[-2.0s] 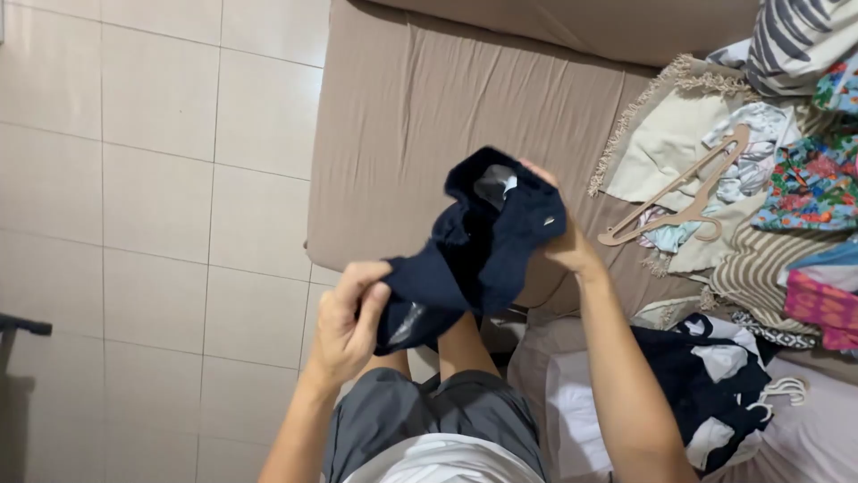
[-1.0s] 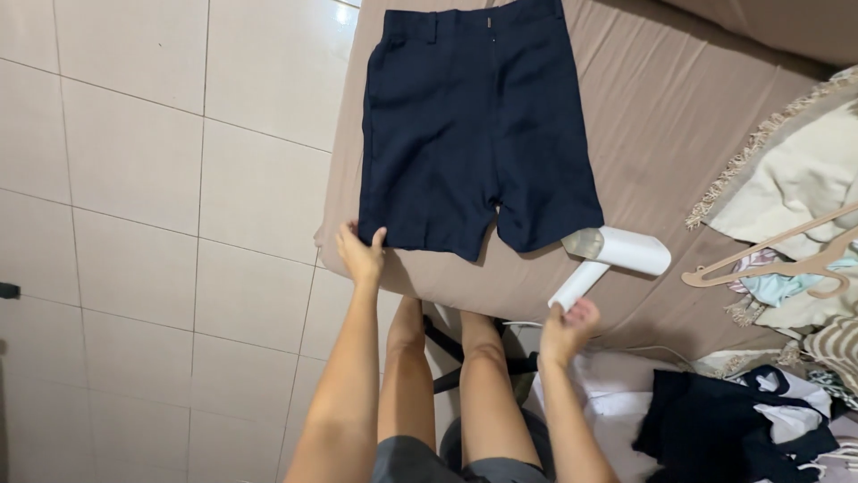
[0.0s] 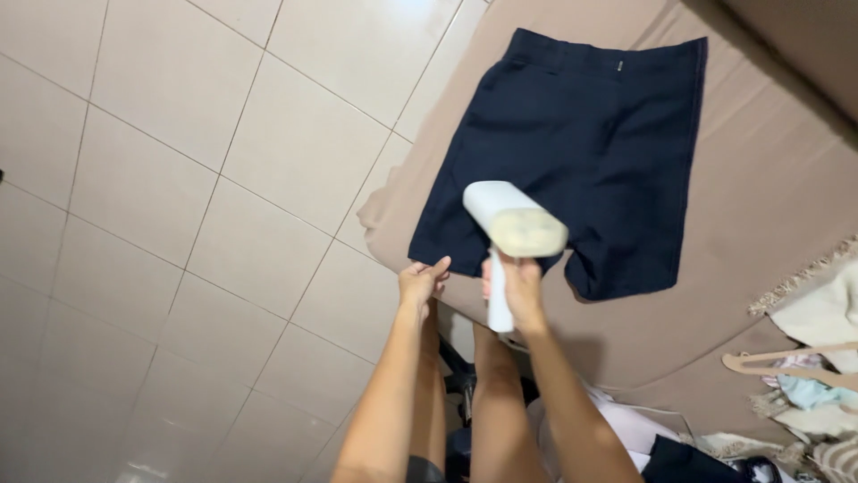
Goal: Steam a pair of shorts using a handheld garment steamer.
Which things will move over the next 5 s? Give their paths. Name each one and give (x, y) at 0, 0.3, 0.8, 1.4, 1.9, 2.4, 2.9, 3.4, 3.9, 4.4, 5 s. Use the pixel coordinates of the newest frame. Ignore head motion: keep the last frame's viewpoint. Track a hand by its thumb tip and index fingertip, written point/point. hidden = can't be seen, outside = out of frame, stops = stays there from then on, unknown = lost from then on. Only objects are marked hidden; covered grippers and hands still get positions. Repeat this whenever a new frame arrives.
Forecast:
white handheld garment steamer: (513, 228) (496, 171) (490, 177) (478, 231) (515, 157) (509, 185) (467, 243) (474, 218) (476, 217) (503, 173) (540, 125)
left hand: (448, 259)/(440, 270) (445, 259)/(437, 270) (445, 261)/(435, 272) (428, 266)/(416, 257) (422, 248)/(417, 246) (424, 242)/(423, 242) (422, 238)/(419, 235) (423, 239)/(418, 238) (448, 250)/(439, 261) (447, 255)/(440, 262) (451, 256)/(443, 263)
right hand: (502, 248)/(493, 255) (480, 189)/(472, 202) (475, 198)/(465, 217) (467, 252)/(460, 262) (496, 174)/(489, 181) (492, 205)/(485, 212) (459, 261)/(455, 268) (461, 238)/(459, 244) (463, 237)/(462, 241) (485, 192)/(481, 200) (517, 142)/(510, 150)

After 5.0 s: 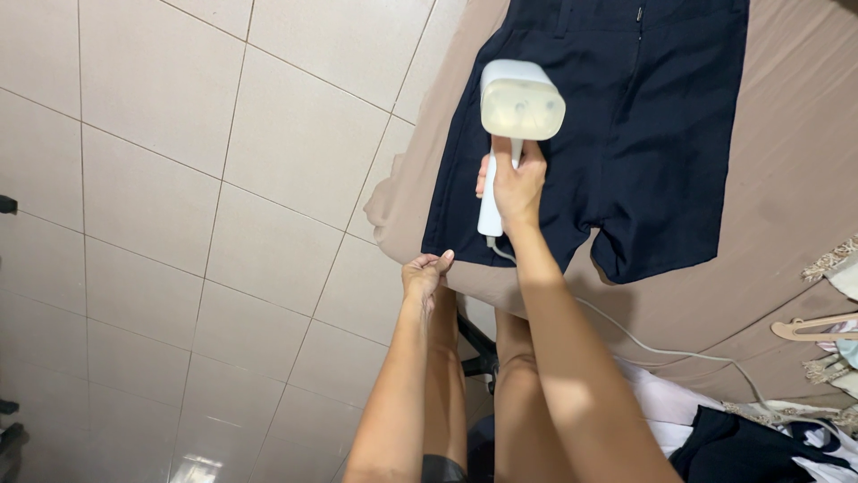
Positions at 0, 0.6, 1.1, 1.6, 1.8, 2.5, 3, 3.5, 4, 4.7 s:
white handheld garment steamer: (519, 110) (535, 84) (493, 151) (556, 217) (554, 209) (516, 268) (527, 273) (550, 252) (527, 238) (545, 205)
left hand: (452, 253)/(445, 260) (454, 252)/(448, 260) (420, 213)/(391, 213) (426, 173)/(413, 172) (433, 175)/(418, 174) (418, 203)/(406, 203) (409, 199)/(402, 202) (410, 201)/(403, 203) (470, 238)/(463, 242) (482, 238)/(472, 245)
right hand: (497, 132)/(492, 140) (512, 102)/(504, 112) (474, 184)/(475, 172) (525, 226)/(527, 232) (523, 217)/(527, 219) (494, 279)/(504, 270) (500, 282)/(507, 283) (520, 256)/(518, 264) (500, 246)/(506, 244) (515, 215)/(525, 212)

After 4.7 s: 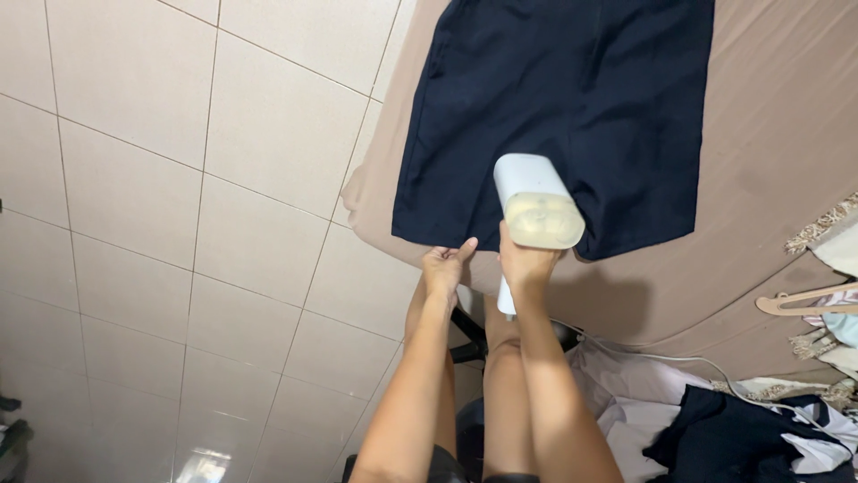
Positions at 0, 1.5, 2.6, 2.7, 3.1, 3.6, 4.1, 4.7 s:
white handheld garment steamer: (536, 208) (571, 87) (520, 236) (527, 226) (560, 141) (468, 190) (483, 147) (459, 166)
left hand: (474, 239)/(464, 246) (471, 241)/(460, 253) (420, 224)/(399, 235) (414, 203)/(381, 205) (413, 173)/(400, 174) (430, 232)/(424, 247) (415, 229)/(409, 233) (410, 234)/(408, 232)
right hand: (507, 219)/(516, 215) (534, 99)/(533, 123) (493, 252)/(493, 255) (499, 237)/(498, 238) (523, 155)/(525, 165) (481, 205)/(484, 177) (499, 168)/(502, 149) (481, 183)/(485, 163)

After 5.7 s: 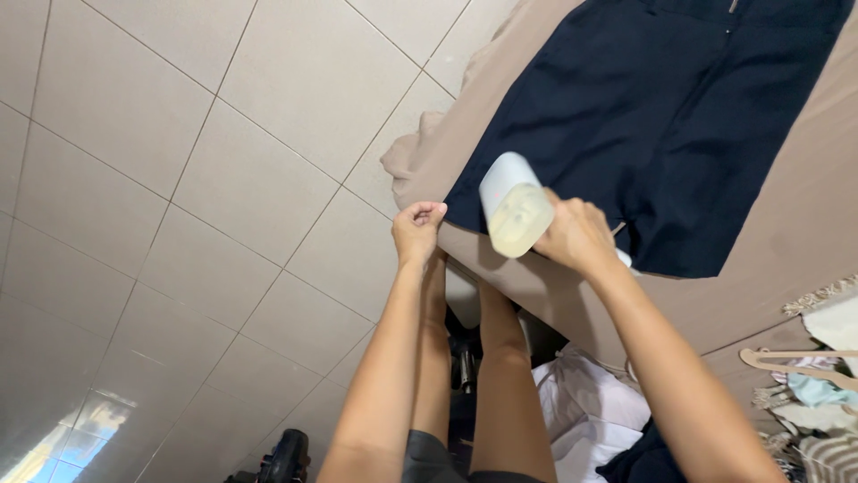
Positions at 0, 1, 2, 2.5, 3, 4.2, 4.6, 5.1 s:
white handheld garment steamer: (516, 207) (493, 244) (571, 255) (561, 277) (575, 255) (608, 265) (616, 204) (690, 115)
left hand: (445, 206)/(441, 208) (446, 209)/(440, 206) (470, 171)/(459, 173) (463, 170)/(455, 173) (462, 169)/(454, 170) (453, 202)/(421, 200) (517, 246)/(508, 253) (516, 251)/(503, 260)
right hand: (529, 224)/(538, 195) (506, 259)/(518, 242) (544, 265)/(557, 257) (538, 285)/(546, 278) (549, 261)/(576, 255) (573, 263)/(569, 275) (578, 204)/(574, 216) (640, 120)/(631, 139)

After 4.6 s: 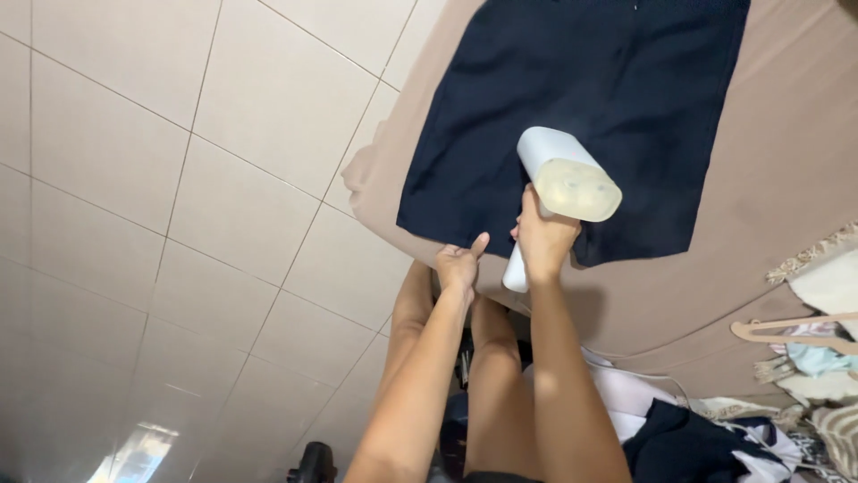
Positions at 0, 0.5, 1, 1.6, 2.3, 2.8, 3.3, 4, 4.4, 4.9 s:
navy blue shorts: (579, 114) (579, 114) (579, 114) (579, 114) (579, 114) (579, 114) (579, 114) (558, 131) (524, 150) (502, 157)
white handheld garment steamer: (566, 178) (611, 82) (552, 119) (487, 118) (462, 149) (478, 83) (465, 138) (738, 216) (780, 233) (766, 243)
left hand: (488, 235)/(482, 243) (489, 240)/(478, 251) (454, 237)/(446, 245) (448, 244)/(444, 255) (435, 227)/(428, 239) (435, 232)/(428, 246) (435, 234)/(429, 243) (500, 250)/(485, 262) (425, 250)/(415, 244) (470, 260)/(461, 268)
right hand: (531, 183)/(529, 195) (576, 95)/(572, 115) (531, 134)/(539, 134) (481, 120)/(494, 129) (462, 160)/(469, 164) (475, 100)/(488, 99) (468, 156)/(484, 144) (688, 234)/(728, 229) (706, 267)/(760, 260) (588, 267)/(590, 260)

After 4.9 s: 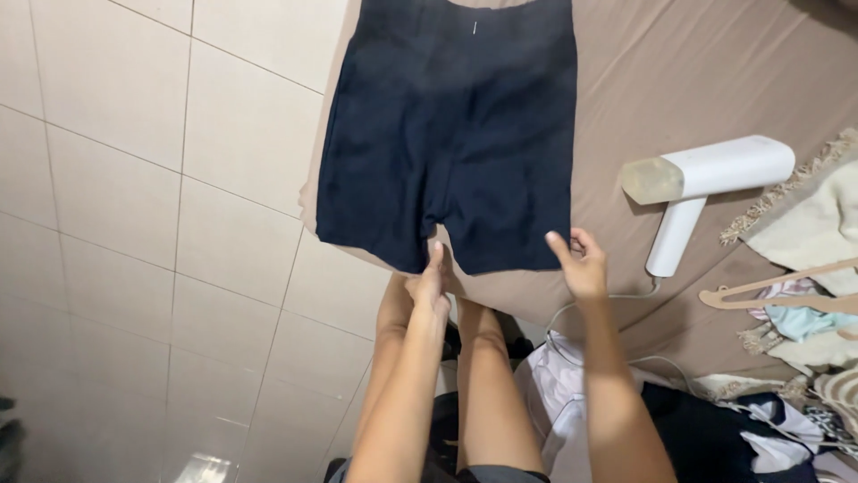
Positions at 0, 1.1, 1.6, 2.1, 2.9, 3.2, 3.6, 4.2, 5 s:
navy blue shorts: (452, 134) (426, 137) (404, 140) (425, 135) (469, 136) (453, 162) (282, 24) (448, 97) (436, 117)
white handheld garment steamer: (702, 177) (702, 177) (702, 177) (702, 177) (702, 177) (702, 177) (702, 177) (702, 177) (707, 142)
left hand: (441, 245)/(436, 255) (454, 218)/(461, 223) (407, 256)/(390, 253) (339, 217)/(339, 215) (445, 233)/(453, 227) (429, 206)/(423, 184) outside (481, 211)/(465, 213) (420, 223)/(426, 227)
right hand: (560, 235)/(562, 228) (510, 43)/outside (480, 0)/outside unknown

